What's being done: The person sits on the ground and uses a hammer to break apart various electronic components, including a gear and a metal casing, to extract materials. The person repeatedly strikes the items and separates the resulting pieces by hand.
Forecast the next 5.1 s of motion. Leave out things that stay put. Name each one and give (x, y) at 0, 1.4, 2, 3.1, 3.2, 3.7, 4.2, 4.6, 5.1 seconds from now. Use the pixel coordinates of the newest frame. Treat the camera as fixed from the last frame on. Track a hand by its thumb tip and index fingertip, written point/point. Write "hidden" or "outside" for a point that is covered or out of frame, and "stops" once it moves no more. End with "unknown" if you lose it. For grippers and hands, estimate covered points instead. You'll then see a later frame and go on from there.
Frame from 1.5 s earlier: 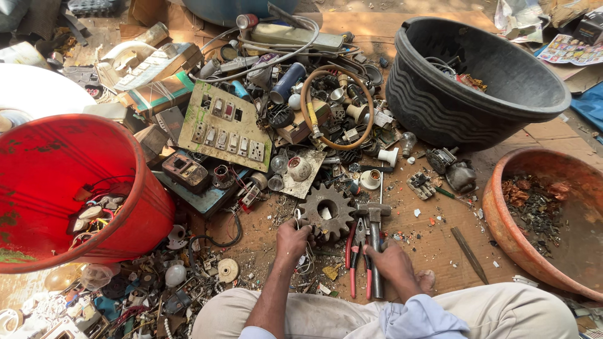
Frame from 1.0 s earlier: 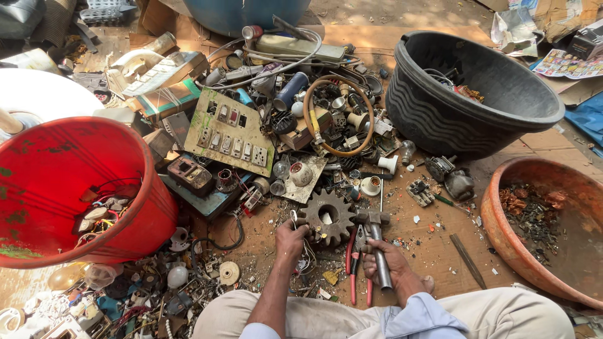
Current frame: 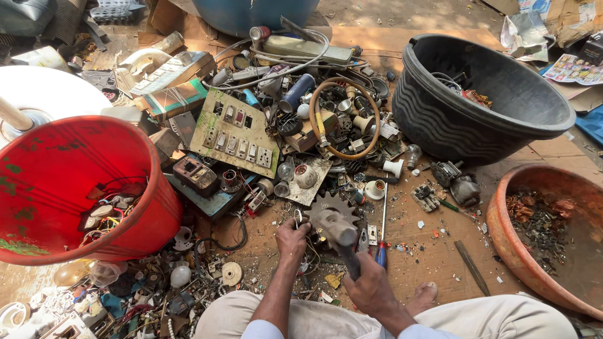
small round white plastic socket: (299, 218) (325, 236) (329, 248) (329, 249) (328, 248) (333, 253) (325, 241) (280, 225) (323, 260)
left hand: (307, 226)/(307, 219) (337, 241)/(338, 242) (339, 250)/(340, 250) (339, 247)/(342, 243) (342, 248)/(341, 246) (340, 249)/(338, 247) (333, 236)/(337, 244) (290, 228)/(293, 231) (334, 258)/(336, 263)
right hand: (347, 271)/(352, 264) (350, 250)/(347, 250) (356, 246)/(357, 257) (353, 249)/(351, 257) (353, 249)/(351, 256) (345, 251)/(341, 258) (339, 267)/(342, 278) (349, 257)/(345, 253) (340, 271)/(343, 272)

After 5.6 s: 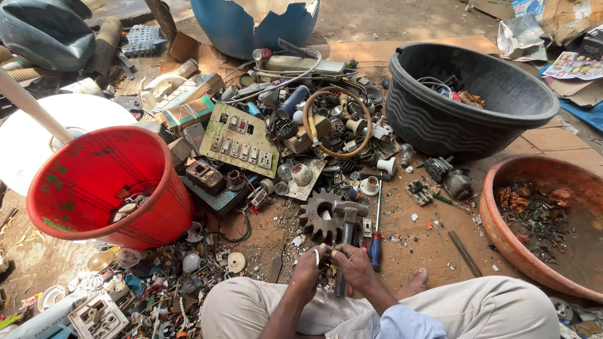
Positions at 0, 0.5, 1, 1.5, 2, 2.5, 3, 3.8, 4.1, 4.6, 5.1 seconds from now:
small round white plastic socket: (318, 256) (320, 256) (273, 242) (303, 251) (325, 256) (221, 251) hidden hidden hidden hidden hidden
small brass contact pieces: hidden hidden hidden hidden (338, 262) (359, 244) (358, 242) (448, 144) hidden hidden hidden
metal-cased electrical component: hidden hidden hidden hidden hidden hidden hidden hidden hidden (381, 157) (332, 207)
left hand: (325, 247)/(331, 254) (322, 253)/(324, 252) (302, 244)/(311, 242) (314, 245)/(317, 255) (331, 261)/(333, 263) (242, 241)/(242, 241) (159, 290)/(166, 288) (292, 223)/(278, 218) (294, 226)/(290, 217) (301, 224)/(296, 219) (306, 226)/(304, 225)
right hand: (334, 252)/(332, 254) (336, 253)/(339, 260) (432, 240)/(433, 247) (340, 258)/(338, 259) (343, 260)/(345, 265) (371, 223)/(349, 233) (374, 223)/(352, 228) (484, 132)/(463, 134) (386, 160)/(388, 156) (373, 158)/(376, 163) (337, 197)/(333, 199)

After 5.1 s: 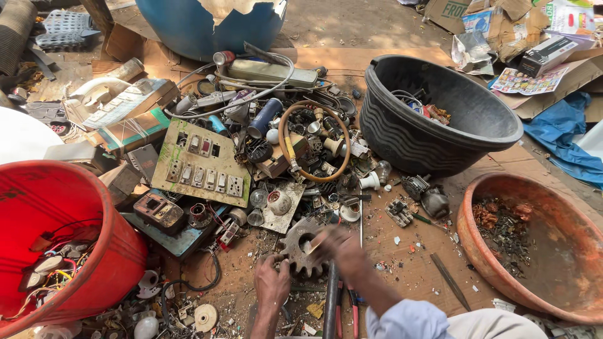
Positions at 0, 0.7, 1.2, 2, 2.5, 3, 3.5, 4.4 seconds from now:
steel hammer: (333, 278) (333, 278) (333, 278) (333, 278) (333, 278) (334, 272) (349, 271) (346, 275)
metal-cased electrical component: (318, 246) (342, 222) (334, 279) (319, 279) (323, 276) (298, 255) stops
left hand: (285, 263)/(281, 260) (291, 259)/(291, 256) (320, 283)/(320, 274) (302, 273)/(306, 269) (309, 291)/(306, 262) (293, 275)/(281, 256) (284, 264)/(281, 256) (281, 257)/(281, 254)
right hand: (323, 235)/(317, 235) (351, 223)/(344, 227) (345, 284)/(346, 278) (331, 297)/(330, 282) (345, 279)/(336, 272) (329, 276)/(342, 264) (339, 282)/(342, 289) (339, 290)/(342, 265)

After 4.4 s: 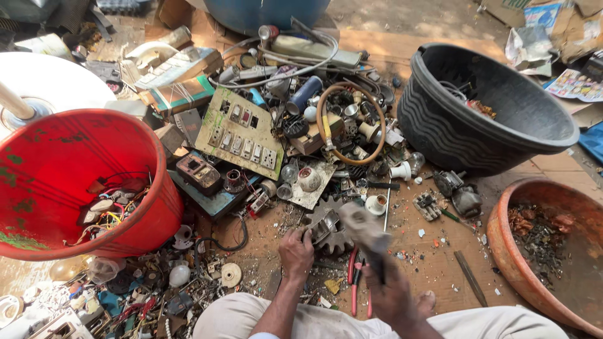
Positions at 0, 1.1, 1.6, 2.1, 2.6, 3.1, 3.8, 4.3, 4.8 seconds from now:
steel hammer: (372, 252) (393, 252) (377, 244) (373, 233) (358, 239) (375, 272) (361, 273) (355, 250) (335, 235)
metal-cased electrical component: (322, 228) (323, 224) (324, 224) (321, 217) (301, 224) (319, 217) (317, 234) (312, 232) (309, 232)
left hand: (306, 230)/(305, 228) (306, 231)/(304, 228) (306, 229)/(305, 226) (303, 227)/(302, 224) (306, 230)/(305, 228) (312, 223)/(299, 220) (300, 240)/(294, 231) (293, 237)/(292, 225) (288, 237)/(289, 221)
right hand: (363, 266)/(369, 243) (380, 264)/(383, 246) (378, 270)/(386, 243) (380, 261)/(385, 240) (364, 258)/(366, 251) (376, 292)/(373, 284) (360, 292)/(356, 287) (358, 277)/(365, 249) (337, 259)/(346, 231)

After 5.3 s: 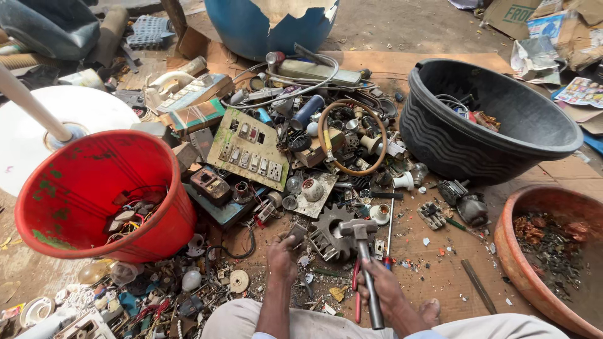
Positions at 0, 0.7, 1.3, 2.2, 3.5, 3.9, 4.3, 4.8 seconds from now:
steel hammer: (365, 254) (360, 255) (364, 254) (361, 246) (368, 251) (367, 234) (350, 237) (346, 246)
small square metal cover: (296, 235) (310, 256) (415, 251) hidden hidden hidden hidden hidden
left hand: (292, 234)/(292, 230) (284, 231)/(323, 221) (306, 237)/(306, 238) (316, 236)/(314, 238) (317, 233)/(317, 236) (315, 232)/(316, 236) (314, 229)/(313, 227) (315, 232)/(315, 233)
right hand: (367, 259)/(361, 261) (355, 262)/(362, 243) (421, 241)/(419, 241) (360, 251)/(354, 260) (362, 253)/(370, 240) (362, 248)/(369, 247) (353, 254)/(364, 255) (352, 259)/(361, 253)

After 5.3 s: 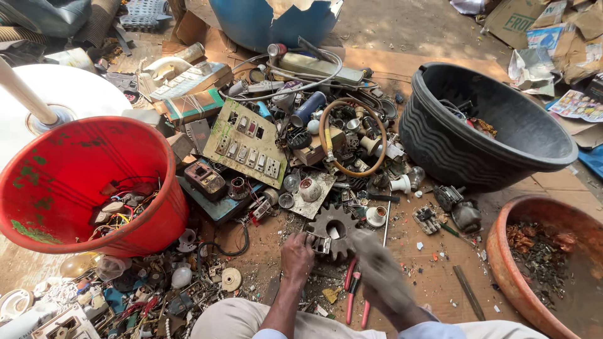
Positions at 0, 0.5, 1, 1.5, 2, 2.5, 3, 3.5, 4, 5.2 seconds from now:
steel hammer: (377, 266) (375, 258) (363, 239) (367, 248) (356, 250) (344, 260) (337, 261) (339, 270) (356, 266) (357, 259)
metal-cased electrical component: (320, 244) (322, 244) (318, 235) (324, 238) (324, 241) (316, 252) (312, 253) (312, 262) (326, 254) (332, 265)
left hand: (307, 236)/(309, 237) (309, 236)/(311, 238) (309, 230)/(310, 233) (314, 233)/(314, 236) (312, 232)/(308, 234) (303, 243)/(302, 242) (299, 241)/(299, 239) (300, 246)/(297, 248) (317, 245)/(318, 247) (320, 242)/(315, 264)
right hand: (357, 262)/(363, 259) (363, 269)/(368, 254) (361, 253)/(361, 265) (361, 266)/(364, 269) (353, 262)/(360, 269) (343, 273)/(350, 280) (334, 270)/(341, 280) (339, 278)/(344, 287) (350, 266)/(357, 254) (346, 269)/(341, 266)

